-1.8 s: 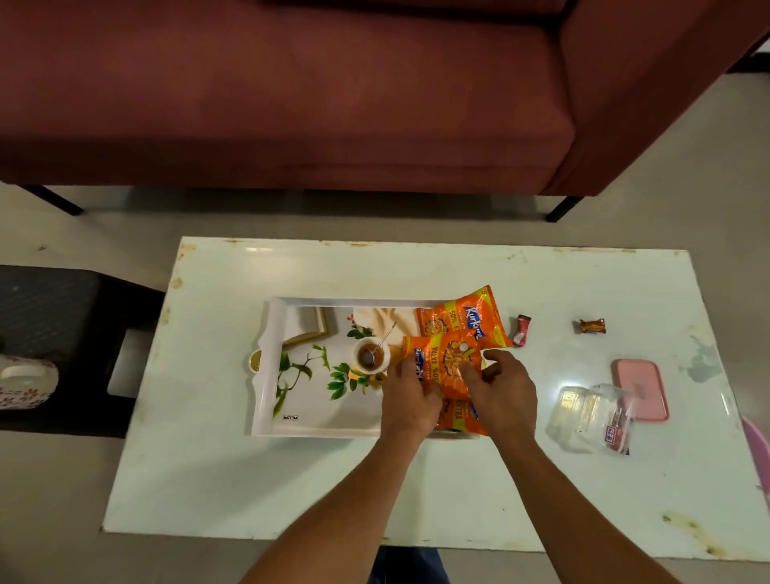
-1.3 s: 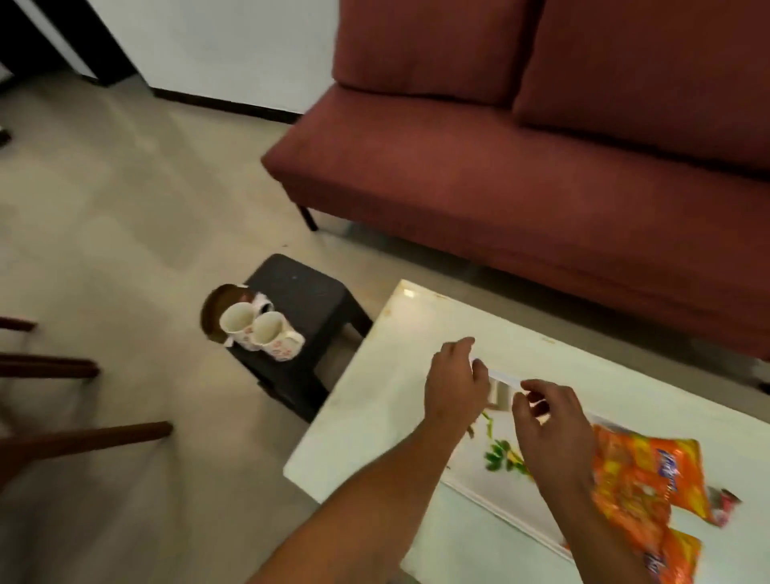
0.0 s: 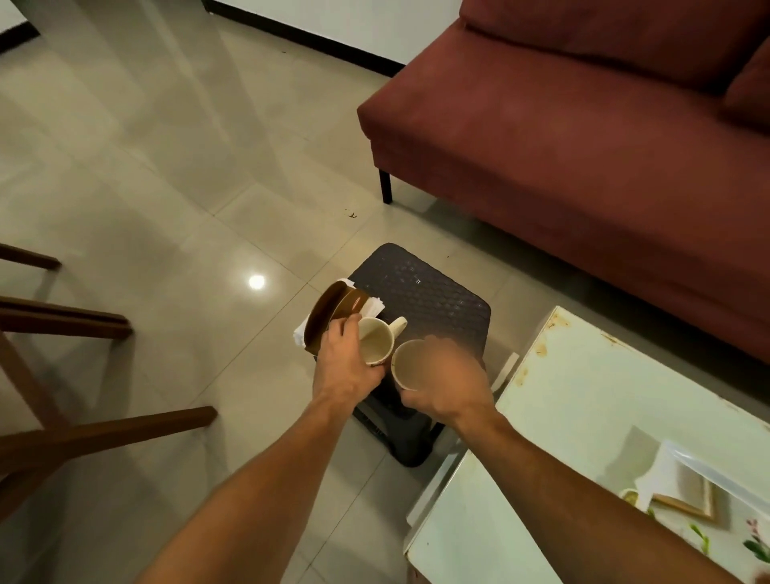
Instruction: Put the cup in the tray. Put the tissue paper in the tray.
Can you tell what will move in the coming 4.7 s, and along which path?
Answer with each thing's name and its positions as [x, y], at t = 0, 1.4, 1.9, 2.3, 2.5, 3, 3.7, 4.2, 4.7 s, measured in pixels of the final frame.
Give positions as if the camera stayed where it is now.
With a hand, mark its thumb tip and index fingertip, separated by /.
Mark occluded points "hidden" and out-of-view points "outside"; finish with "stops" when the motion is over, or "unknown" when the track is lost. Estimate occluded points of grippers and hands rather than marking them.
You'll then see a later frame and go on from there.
white floral mug: [372, 343] outside outside outside outside outside stops
white floral mug: [413, 366] outside outside stops
brown wooden napkin holder: [333, 313] [333, 313] [333, 313] [333, 313] [333, 313] [333, 313] [336, 312] [335, 314] [536, 361]
left hand: [390, 366]/[359, 313] outside outside outside outside [655, 496]/[655, 450] [315, 291]/[309, 284] [316, 302]/[317, 294] [526, 360]/[524, 350]
right hand: [396, 393]/[421, 341] outside outside outside outside [743, 573]/[720, 545] [342, 307]/[342, 311] [340, 306]/[332, 320] [555, 369]/[536, 378]

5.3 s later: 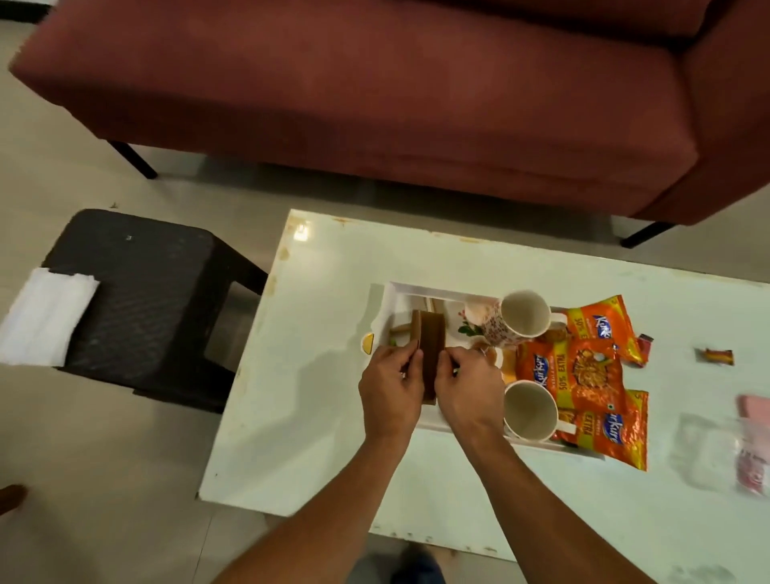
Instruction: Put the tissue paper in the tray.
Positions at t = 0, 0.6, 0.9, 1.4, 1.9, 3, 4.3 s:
white tissue paper: [46, 317] [46, 317] [46, 317] [38, 312] [63, 315] [79, 315] [443, 327]
left hand: [416, 351]/[417, 340] [406, 336]/[404, 326] [196, 271]/[199, 262] [3, 310]/outside outside/[19, 322] [42, 314]/[32, 312] [434, 330]/[434, 337]
right hand: [446, 353]/[439, 365] [451, 345]/[458, 337] [286, 297]/[283, 290] [49, 326]/[51, 327] [39, 314]/[57, 322] [56, 316]/[74, 318] [444, 332]/[445, 334]

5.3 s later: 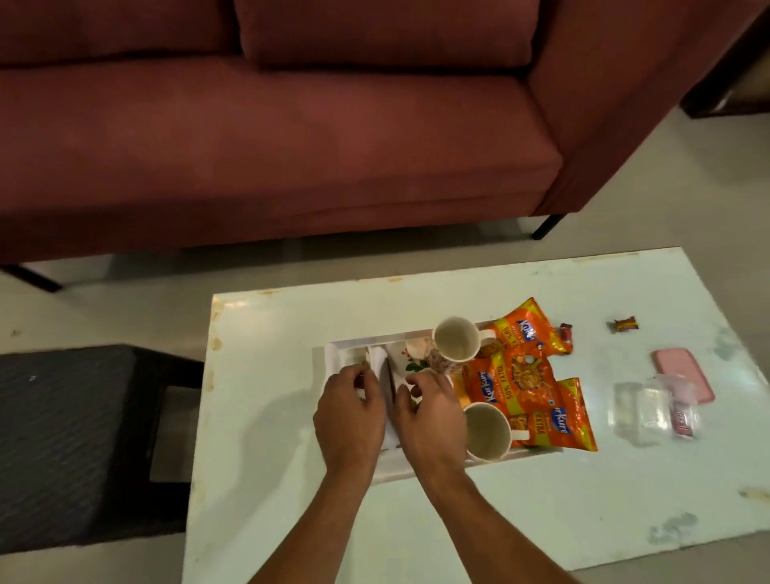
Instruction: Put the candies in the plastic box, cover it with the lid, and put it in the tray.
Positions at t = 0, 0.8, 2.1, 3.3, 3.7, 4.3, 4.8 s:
red wrapped candy: [565, 336] [565, 336] [590, 341] [634, 394] stops
orange-brown wrapped candy: [624, 324] [624, 324] [624, 324] [624, 324] [629, 338] [671, 409] [671, 409]
clear plastic box: [665, 408] [665, 408] [685, 405] [643, 398] stops
pink lid: [683, 374] [683, 374] [683, 374] [683, 374] [683, 374] [683, 374] [699, 381]
left hand: [367, 369]/[371, 371] [676, 381]/[670, 370] [599, 350]/[580, 352] [643, 397]/[633, 402] [631, 402]/[618, 401] [628, 401]/[629, 408] [629, 402]/[628, 407]
right hand: [401, 382]/[404, 377] [742, 408]/[726, 403] [707, 408]/[715, 421] [691, 359]/[684, 344] [644, 345]/[628, 334] [685, 402]/[688, 391] [686, 392]/[707, 384]

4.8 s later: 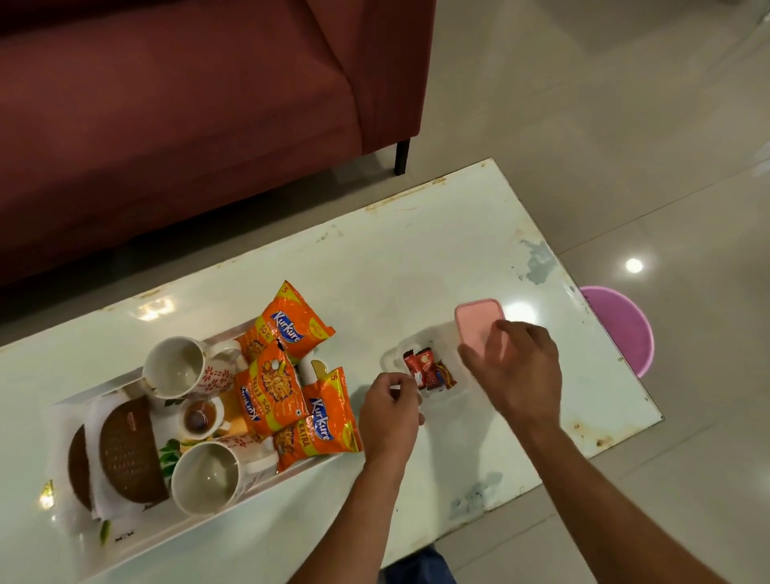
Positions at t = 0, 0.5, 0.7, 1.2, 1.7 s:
clear plastic box: [426, 364] [429, 366] [430, 366] [432, 363] [374, 356]
pink lid: [482, 330] [429, 357] [429, 357] [430, 354] [371, 348]
left hand: [409, 376]/[413, 380] [402, 338]/[401, 332] [402, 337]/[399, 331] [401, 333]/[400, 330] [345, 327]/[343, 323]
right hand: [464, 349]/[495, 329] [409, 383]/[443, 359] [412, 381]/[442, 358] [411, 380]/[436, 356] [352, 368]/[386, 342]

